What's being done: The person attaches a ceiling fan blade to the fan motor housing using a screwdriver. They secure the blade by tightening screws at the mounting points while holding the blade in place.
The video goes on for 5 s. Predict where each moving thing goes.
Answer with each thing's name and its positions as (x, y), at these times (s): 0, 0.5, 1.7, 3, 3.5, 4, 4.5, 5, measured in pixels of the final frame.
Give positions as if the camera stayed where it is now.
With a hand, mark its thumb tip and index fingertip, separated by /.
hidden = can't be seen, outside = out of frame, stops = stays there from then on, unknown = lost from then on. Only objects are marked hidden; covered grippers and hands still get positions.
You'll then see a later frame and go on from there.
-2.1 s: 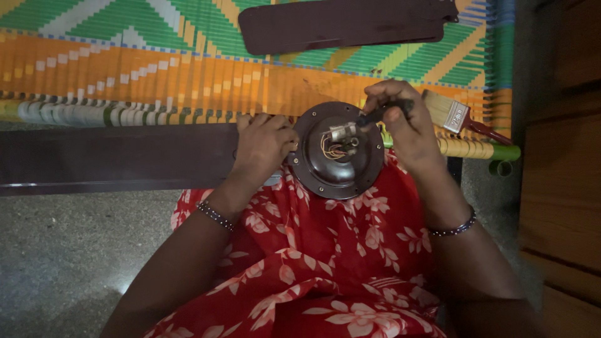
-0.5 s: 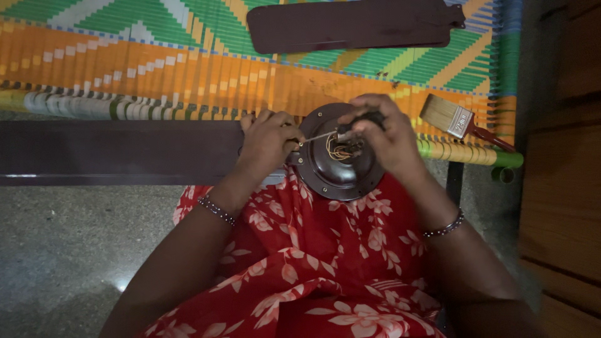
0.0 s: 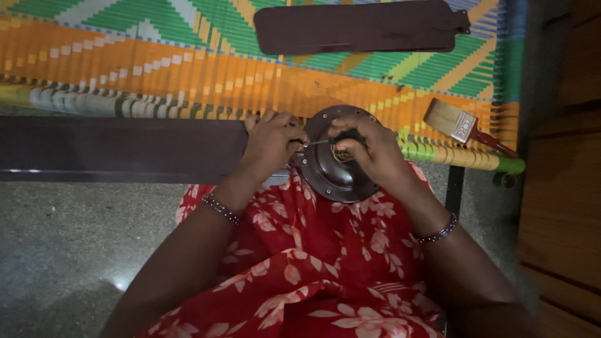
black-handled screwdriver: (338, 139) (337, 139) (331, 137) (327, 134) (324, 136) (327, 139) stops
right hand: (337, 145)/(337, 122) (335, 148)/(334, 123) (328, 144)/(329, 109) (326, 136)/(328, 120) (329, 140)/(324, 121) (320, 149)/(333, 133) (325, 143)/(327, 118) (334, 140)/(331, 124)

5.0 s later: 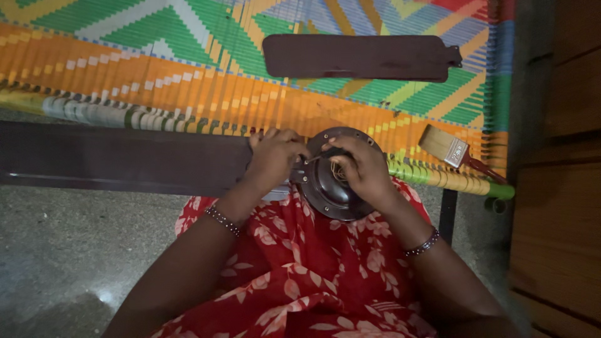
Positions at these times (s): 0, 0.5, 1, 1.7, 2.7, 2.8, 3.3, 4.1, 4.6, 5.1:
right hand: (333, 157)/(331, 141) (332, 154)/(336, 139) (337, 153)/(336, 135) (341, 152)/(345, 134) (329, 156)/(335, 138) (327, 158)/(335, 139) (332, 153)/(330, 132) (322, 162)/(337, 146) (318, 164)/(331, 136) (336, 154)/(337, 135)

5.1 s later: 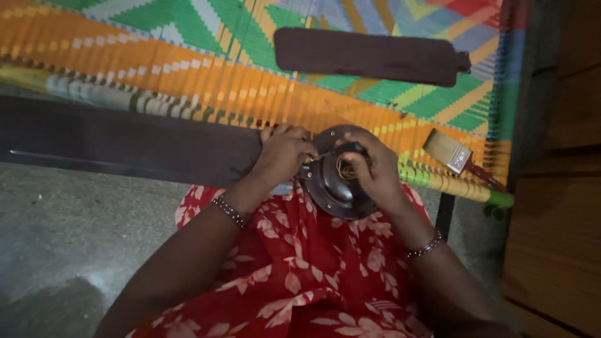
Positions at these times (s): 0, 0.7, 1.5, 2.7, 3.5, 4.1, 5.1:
left hand: (310, 160)/(317, 157) (314, 164)/(314, 158) (312, 166)/(315, 157) (313, 164)/(317, 153) (310, 160)/(318, 156) (322, 161)/(322, 152) (304, 136)/(313, 133)
right hand: (346, 153)/(349, 134) (341, 161)/(339, 133) (331, 159)/(350, 152) (331, 158)/(353, 155) (350, 156)/(344, 144) (334, 152)/(350, 149) (335, 153)/(329, 136)

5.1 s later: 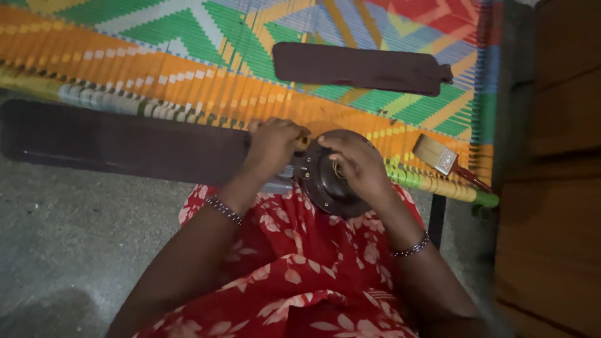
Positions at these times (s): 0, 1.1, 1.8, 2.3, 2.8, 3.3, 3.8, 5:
left hand: (299, 140)/(308, 138) (310, 159)/(310, 151) (300, 153)/(307, 151) (312, 160)/(310, 157) (296, 148)/(305, 150) (300, 155)/(307, 154) stops
right hand: (329, 155)/(323, 140) (322, 149)/(333, 132) (326, 158)/(340, 143) (324, 155)/(334, 138) (332, 150)/(330, 134) (326, 154)/(345, 145) (324, 157)/(329, 129) (333, 152)/(321, 128)

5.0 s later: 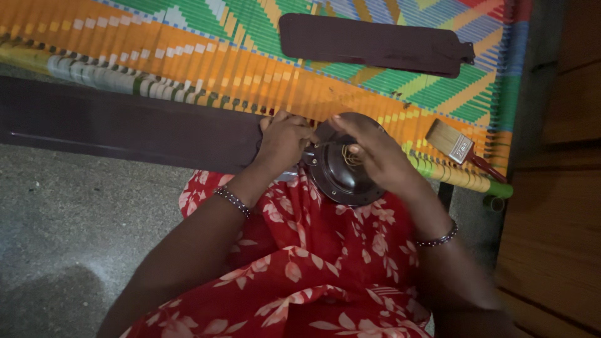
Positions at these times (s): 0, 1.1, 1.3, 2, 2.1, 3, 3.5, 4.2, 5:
right hand: (345, 143)/(333, 116) (336, 145)/(345, 118) (346, 142)/(343, 108) (337, 145)/(343, 124) (345, 143)/(343, 113) (342, 145)/(341, 110) (338, 142)/(347, 127) (352, 138)/(346, 113) (361, 132)/(348, 112)

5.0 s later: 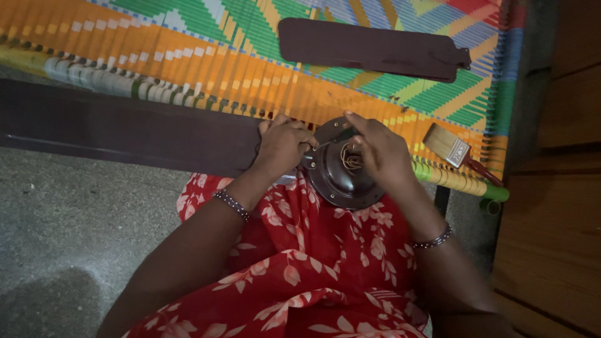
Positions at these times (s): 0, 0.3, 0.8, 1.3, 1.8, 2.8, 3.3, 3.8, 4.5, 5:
black-handled screwdriver: (343, 136) (344, 137) (346, 135) (339, 144) (339, 145) (339, 142) (331, 144) (335, 144) (338, 146) (332, 145)
left hand: (308, 148)/(315, 147) (307, 148)/(315, 146) (307, 145)/(314, 145) (308, 155)/(314, 135) (313, 163)/(305, 123) (312, 161)/(306, 124) (311, 160)/(311, 125) stops
right hand: (359, 135)/(347, 115) (351, 136)/(362, 126) (351, 139)/(354, 126) (353, 151)/(342, 140) (339, 148)/(353, 140) (353, 149)/(342, 131) (352, 147)/(338, 135) (344, 145)/(353, 140) (362, 153)/(347, 141) (354, 150)/(349, 142)

